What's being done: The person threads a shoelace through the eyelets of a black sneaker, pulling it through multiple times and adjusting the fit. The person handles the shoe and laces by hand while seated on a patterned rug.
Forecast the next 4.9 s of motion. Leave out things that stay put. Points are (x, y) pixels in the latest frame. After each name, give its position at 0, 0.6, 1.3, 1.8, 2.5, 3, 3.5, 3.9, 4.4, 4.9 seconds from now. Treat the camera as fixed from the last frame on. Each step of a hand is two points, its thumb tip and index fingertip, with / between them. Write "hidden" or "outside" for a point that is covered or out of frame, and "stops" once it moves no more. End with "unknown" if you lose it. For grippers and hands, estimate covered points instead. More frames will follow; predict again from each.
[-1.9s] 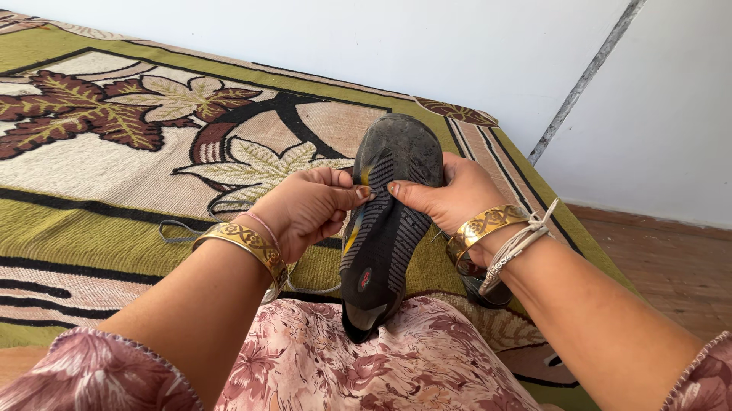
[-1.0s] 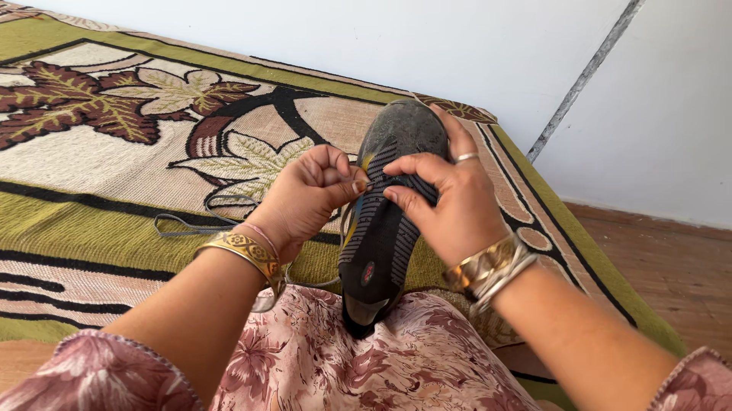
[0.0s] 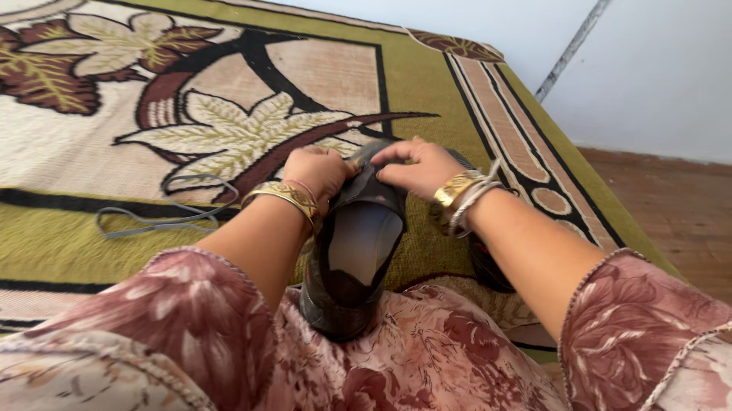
black sneaker with yellow and blue stripe: (361, 234) (360, 256) (356, 258) (371, 262) (366, 265) (363, 264) (362, 268) (367, 269) (367, 266) (376, 227)
left hand: (359, 164)/(349, 162) (364, 186)/(365, 191) (356, 196)/(344, 192) (361, 190)/(353, 187) (360, 194)/(355, 196) (363, 182)/(363, 193) (362, 200)/(357, 213) (366, 190)/(363, 202) (364, 200)/(353, 204) (361, 149)/(343, 149)
right hand: (383, 175)/(378, 165) (390, 190)/(384, 188) (386, 195)/(379, 190) (388, 188)/(380, 189) (384, 195)/(377, 194) (380, 192)/(378, 190) (379, 204)/(372, 199) (387, 200)/(378, 197) (386, 195)/(380, 198) (389, 196)/(391, 143)

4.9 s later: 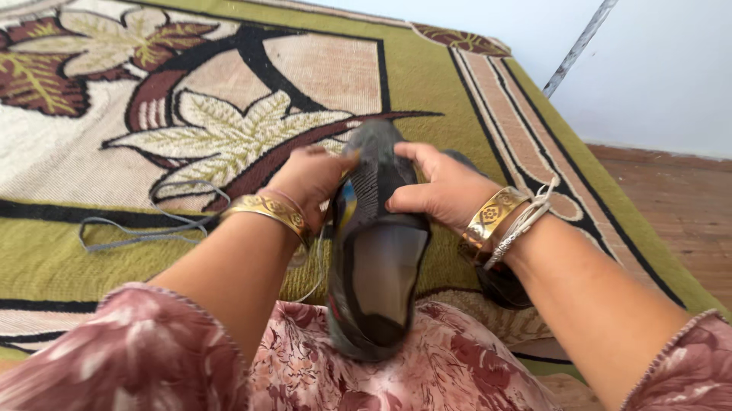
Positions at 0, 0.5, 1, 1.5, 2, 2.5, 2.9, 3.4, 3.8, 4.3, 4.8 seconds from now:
black sneaker with yellow and blue stripe: (375, 234) (345, 217) (350, 222) (393, 215) (405, 211) (410, 206) (406, 205) (408, 208) (409, 204) (403, 196) (404, 200)
gray shoelace: (166, 229) (137, 243) (130, 255) (138, 256) (151, 244) (170, 244) (172, 243) stops
left hand: (358, 153)/(341, 152) (309, 142)/(313, 147) (307, 139)/(317, 152) (351, 133)/(352, 150) (366, 139)/(347, 124) (373, 154)/(362, 154) (378, 157)/(360, 163) (378, 151)/(367, 156) (371, 148)/(363, 150) stops
right hand: (387, 203)/(389, 147) (412, 251)/(387, 263) (386, 255)/(364, 237) (400, 205)/(377, 195) (418, 209)/(400, 186) (417, 230)/(400, 194) (417, 228)/(403, 197) (449, 181)/(397, 164) (462, 157)/(393, 153) (437, 193)/(399, 164) (446, 171)/(395, 167)

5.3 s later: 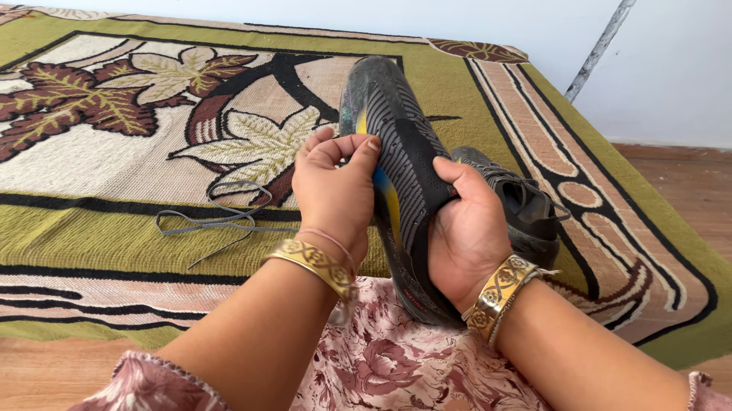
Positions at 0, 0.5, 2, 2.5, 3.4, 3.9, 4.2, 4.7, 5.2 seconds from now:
black sneaker with yellow and blue stripe: (405, 183) (407, 172) (417, 168) (420, 169) (401, 180) (382, 224) (389, 218) (390, 215) (376, 232)
left hand: (374, 139)/(373, 143) (371, 119)/(372, 137) (376, 141)/(377, 140) (376, 134)/(375, 132) (369, 148)/(365, 146) (372, 151)/(361, 139) (369, 160)/(359, 148) (373, 154)/(371, 160) (353, 162)/(352, 175)
right hand: (443, 156)/(391, 155) (443, 161)/(394, 149) (441, 175)/(405, 150) (455, 162)/(409, 141) (431, 160)/(395, 160) (398, 190)/(375, 190) (418, 178)/(384, 176) (402, 203)/(384, 196) (394, 205)/(374, 217)

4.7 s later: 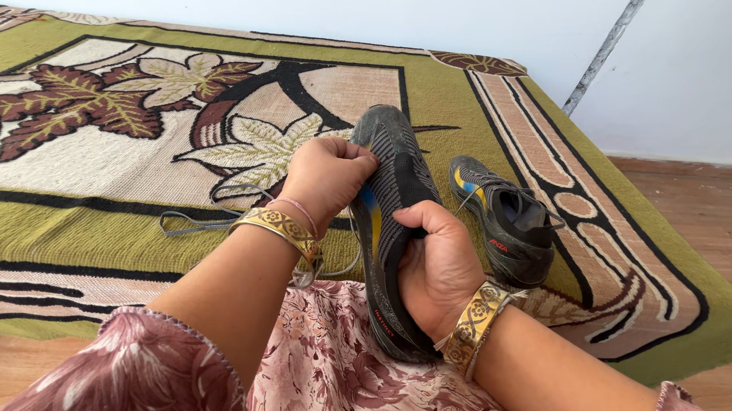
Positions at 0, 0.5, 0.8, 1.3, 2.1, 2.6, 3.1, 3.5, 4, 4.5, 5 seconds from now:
black sneaker with yellow and blue stripe: (391, 219) (377, 236) (389, 251) (388, 214) (382, 230) (402, 229) (341, 260) (324, 252) (324, 254) (324, 247) (318, 255)
gray shoelace: (220, 221) (216, 223) (209, 224) (220, 190) (220, 223) (291, 211) (405, 233) (233, 222) (229, 220) stops
left hand: (375, 159)/(373, 165) (355, 167)/(354, 180) (342, 227)/(346, 199) (417, 159)/(412, 160) (405, 136)/(374, 150) (382, 213)/(370, 186) (327, 190)/(336, 168) (321, 259)/(303, 216) (313, 271)/(306, 203) (309, 263)/(306, 197) (329, 281)/(308, 228)
right hand: (403, 208)/(386, 201) (396, 209)/(376, 221) (398, 185)/(400, 180) (436, 181)/(458, 171) (435, 147)/(430, 133) (579, 42)/(578, 41) (514, 87)/(515, 76) (369, 259)/(362, 256) (365, 252)/(360, 246) (366, 250)/(351, 245) (349, 247)/(345, 250)

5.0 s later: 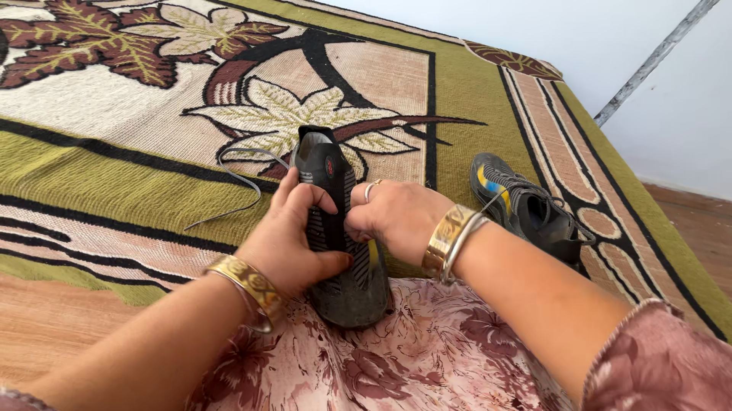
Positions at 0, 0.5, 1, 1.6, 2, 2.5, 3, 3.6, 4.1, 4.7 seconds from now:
gray shoelace: (248, 183) (249, 180) (254, 181) (254, 181) (254, 181) (254, 181) (466, 220) (474, 221) (228, 150) (462, 225)
left hand: (344, 262)/(330, 205) (344, 259)/(328, 206) (344, 257)/(327, 203) (343, 256)/(326, 204) (344, 255)/(328, 201) (343, 237)/(326, 177) (360, 204)/(332, 165) (353, 163)/(334, 172) (362, 167)/(346, 170) (368, 170)/(343, 165)
right hand: (368, 230)/(364, 233) (378, 233)/(369, 231) (379, 234)/(368, 235) (383, 232)/(370, 230) (377, 235)/(369, 234) (384, 238)/(374, 239) (377, 241)/(378, 235) (372, 234)/(370, 230) (366, 227)/(365, 227) (363, 249)/(364, 245)

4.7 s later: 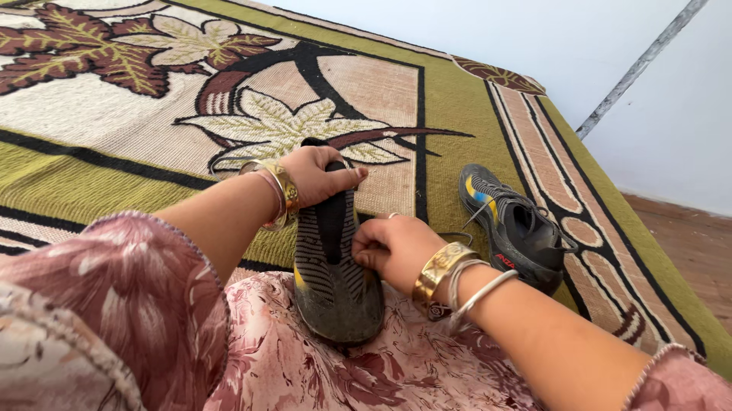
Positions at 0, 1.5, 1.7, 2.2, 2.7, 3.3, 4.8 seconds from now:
black sneaker with yellow and blue stripe: (332, 247) (349, 240) (347, 241) (351, 241) (351, 244) (351, 244) (355, 249)
gray shoelace: (460, 234) (259, 160) (262, 161) stops
left hand: (367, 179)/(341, 174) (346, 263)/(347, 197) (347, 264)/(348, 200) (343, 268)/(348, 202) (347, 267)/(348, 206) (339, 268)/(348, 205) (352, 275)/(337, 228)
right hand: (362, 258)/(363, 253) (366, 262)/(366, 265) (368, 262)/(367, 264) (358, 271)/(362, 270) (362, 269)/(361, 269) (359, 275)/(360, 270) (367, 275)/(365, 273)

